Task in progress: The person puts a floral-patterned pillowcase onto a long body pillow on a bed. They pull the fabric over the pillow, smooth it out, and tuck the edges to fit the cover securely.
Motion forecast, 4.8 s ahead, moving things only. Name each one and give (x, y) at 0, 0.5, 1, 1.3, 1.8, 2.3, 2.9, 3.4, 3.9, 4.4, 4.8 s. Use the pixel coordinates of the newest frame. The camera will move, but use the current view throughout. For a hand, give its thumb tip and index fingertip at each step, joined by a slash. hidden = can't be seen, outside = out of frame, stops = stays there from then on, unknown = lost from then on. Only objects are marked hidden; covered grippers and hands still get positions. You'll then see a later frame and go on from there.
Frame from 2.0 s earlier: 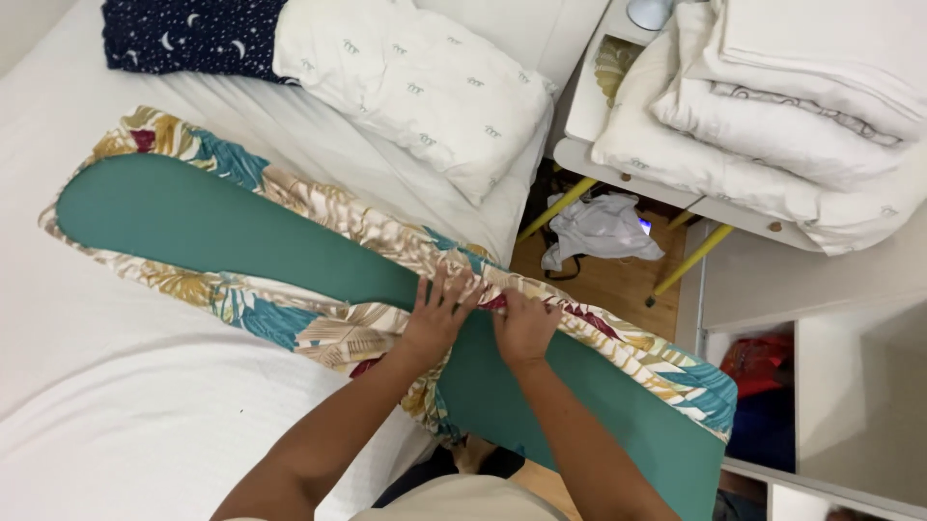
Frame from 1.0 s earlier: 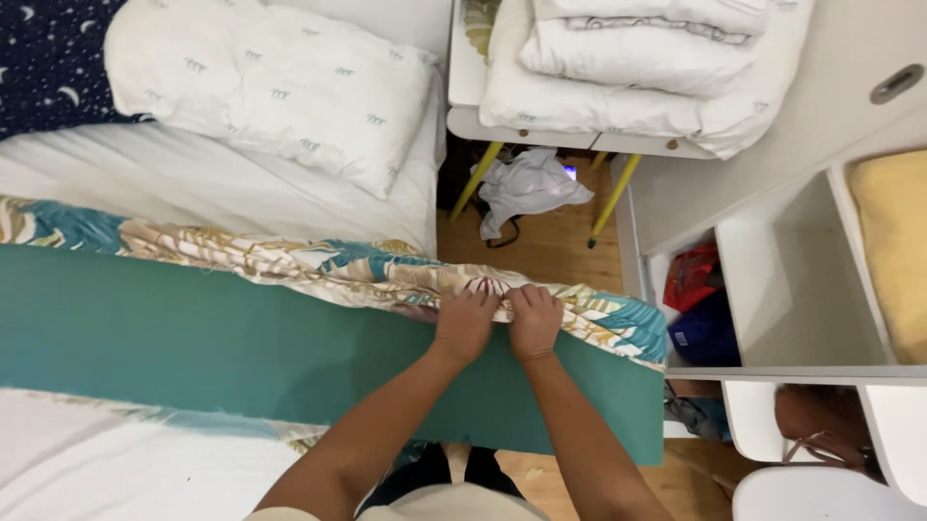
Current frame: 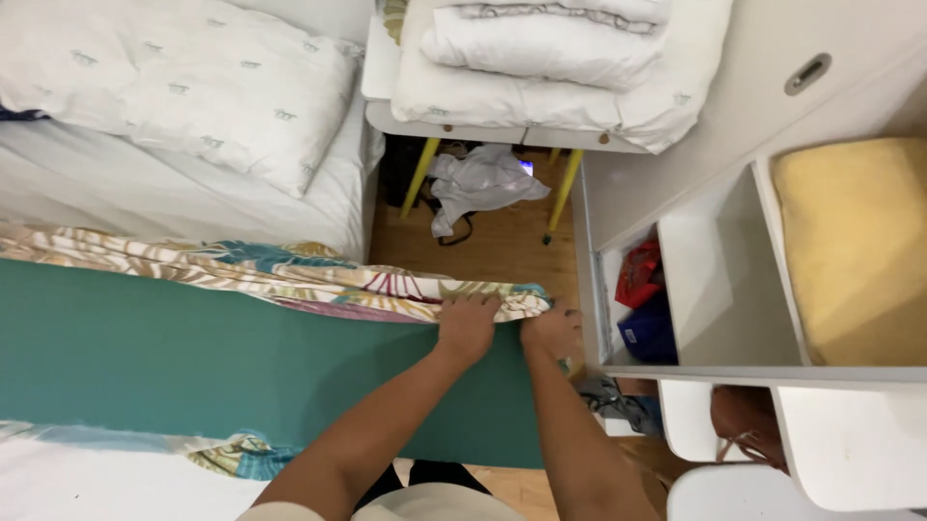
floral-patterned pillowcase: (290, 275) (316, 271) (325, 287) (322, 293) (330, 331) (323, 325) (273, 351) (199, 357) (193, 330) (197, 324) (198, 316)
left hand: (486, 316)/(496, 300) (541, 314)/(554, 299) (537, 370)/(540, 334) (524, 368)/(535, 352) (527, 469)/(562, 454) (473, 449)/(475, 438) (334, 455)/(334, 443) (185, 385)/(192, 366) (180, 404)/(179, 388) (174, 410)/(167, 379) (207, 408)/(176, 380)
right hand: (535, 303)/(558, 298) (536, 304)/(565, 297) (566, 342)/(573, 330) (561, 364)/(569, 346) (584, 395)/(594, 387) (529, 482)/(547, 458) (353, 469)/(351, 453) (265, 475)/(276, 469) (224, 416)/(213, 398) (229, 406)/(194, 391) (218, 411)/(185, 392)

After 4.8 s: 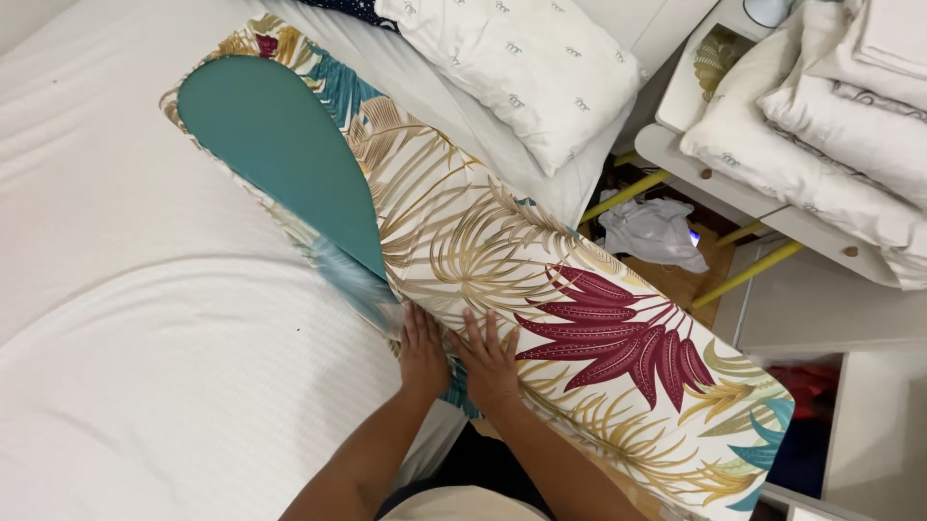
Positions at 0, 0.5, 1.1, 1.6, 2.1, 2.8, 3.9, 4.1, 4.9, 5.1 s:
floral-patterned pillowcase: (478, 268) (484, 278) (487, 281) (486, 279) (485, 282) (490, 282) (498, 299) (501, 307) (556, 341) (558, 347)
left hand: (442, 349)/(428, 312) (473, 371)/(447, 330) (460, 359)/(458, 305) (447, 384)/(455, 351) (456, 393)/(452, 382) (473, 386)/(473, 372) (660, 446)/(653, 430) (645, 356)/(636, 340) (794, 516)/(778, 485) (775, 433)/(761, 406)
right hand: (468, 360)/(451, 330) (477, 376)/(467, 343) (519, 397)/(530, 349) (507, 407)/(525, 353) (510, 400)/(527, 347) (502, 417)/(526, 350) (593, 477)/(587, 461) (673, 450)/(665, 451) outside (737, 510)/(733, 519)

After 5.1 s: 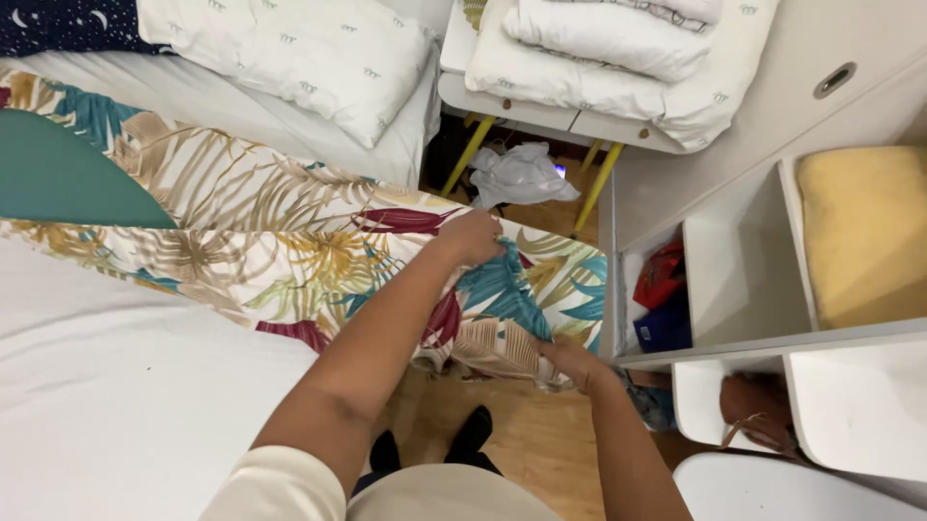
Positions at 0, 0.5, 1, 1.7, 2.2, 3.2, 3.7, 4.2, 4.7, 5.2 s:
floral-patterned pillowcase: (326, 253) (345, 252) (365, 250) (447, 232) (418, 225) (413, 220) (411, 219) (402, 222) (326, 199) (336, 212)
left hand: (504, 256)/(500, 244) (588, 299)/(594, 283) (548, 304)/(536, 290) (490, 85)/(483, 76) (421, 100)/(410, 108) (433, 100)/(432, 95) (407, 107)/(398, 100) (422, 155)/(401, 157) (426, 161)/(409, 151) (354, 179)/(319, 144)
right hand: (530, 342)/(540, 354) (563, 364)/(553, 348) (579, 373)/(588, 390) (587, 246)/(587, 250) (625, 166)/(619, 155) (610, 232)/(617, 233) (564, 194)/(564, 186) (599, 140)/(597, 134) (439, 200)/(451, 172) (391, 202)/(394, 167)

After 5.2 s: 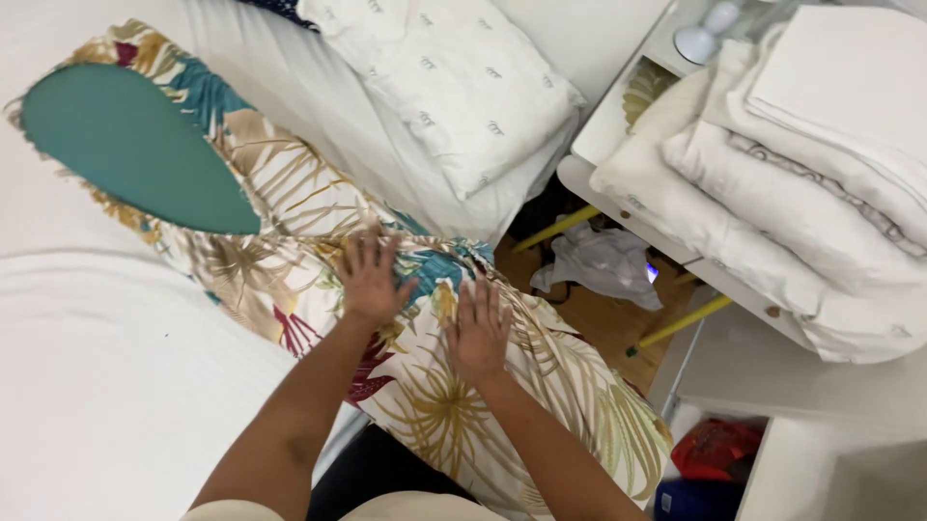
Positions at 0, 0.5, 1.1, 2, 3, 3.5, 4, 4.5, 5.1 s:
floral-patterned pillowcase: (384, 311) (319, 291) (305, 266) (276, 279) (251, 219) (238, 182) (226, 164) (207, 112) (198, 108)
left hand: (418, 280)/(397, 228) (327, 265)/(327, 235) (233, 178)/(222, 159) (259, 206)/(233, 181) (191, 121)/(193, 115) (71, 106)/(64, 96) (123, 97)/(127, 79) outside outside
right hand: (446, 320)/(466, 282) (327, 284)/(328, 222) (338, 195)/(336, 183) (313, 168)/(289, 151) (223, 116)/(202, 108) (227, 66)/(224, 52) (196, 23)/(196, 26) outside outside

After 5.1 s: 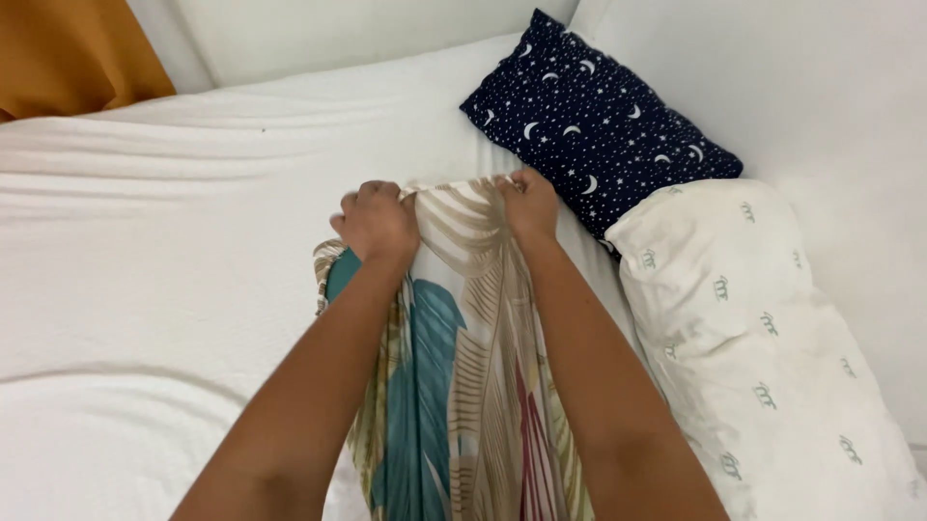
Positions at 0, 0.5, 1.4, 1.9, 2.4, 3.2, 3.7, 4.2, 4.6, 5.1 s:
floral-patterned pillowcase: (456, 355) (445, 356) (465, 353) (446, 342) (458, 343) (484, 420) outside outside outside outside
left hand: (410, 197)/(397, 195) (404, 230)/(372, 246) (384, 314)/(370, 285) (278, 204)/(285, 205) (348, 270)/(351, 262) (435, 375)/(405, 336) outside outside outside outside
right hand: (496, 182)/(504, 189) (510, 231)/(515, 232) (394, 237)/(402, 220) (388, 218)/(403, 219) (402, 217)/(410, 224) (419, 352)/(436, 301) outside outside outside outside

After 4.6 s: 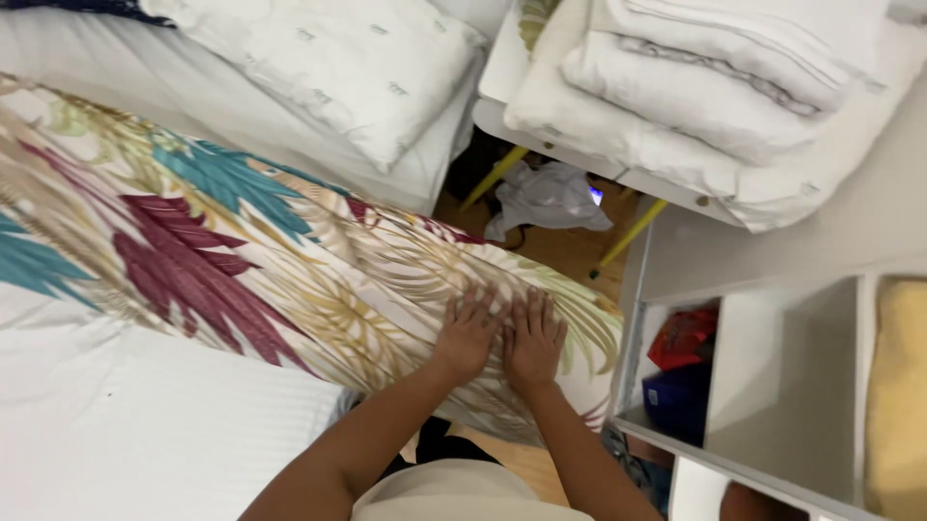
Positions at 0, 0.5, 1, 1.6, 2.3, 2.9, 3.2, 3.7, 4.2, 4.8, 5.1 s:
floral-patterned pillowcase: (311, 275) (365, 310) (393, 283) (381, 276) (385, 275) (381, 271) (376, 278) (392, 261) (378, 255) (377, 263) (386, 258)
left hand: (489, 336)/(504, 301) (556, 335)/(580, 306) (596, 275)/(594, 270) (574, 279)/(566, 271) (585, 280)/(575, 276) (566, 269)/(558, 261) (557, 270)/(541, 263) (602, 210)/(592, 213) (614, 235)/(610, 212) (578, 265)/(583, 248) (594, 242)/(594, 232)
right hand: (509, 325)/(517, 293) (598, 347)/(614, 322) (605, 294)/(615, 277) (595, 302)/(595, 298) (601, 271)/(603, 268) (591, 281)/(589, 277) (582, 280)/(580, 276) (590, 257)/(585, 257) (621, 241)/(619, 244) (607, 273)/(607, 277) (606, 259)/(602, 256)

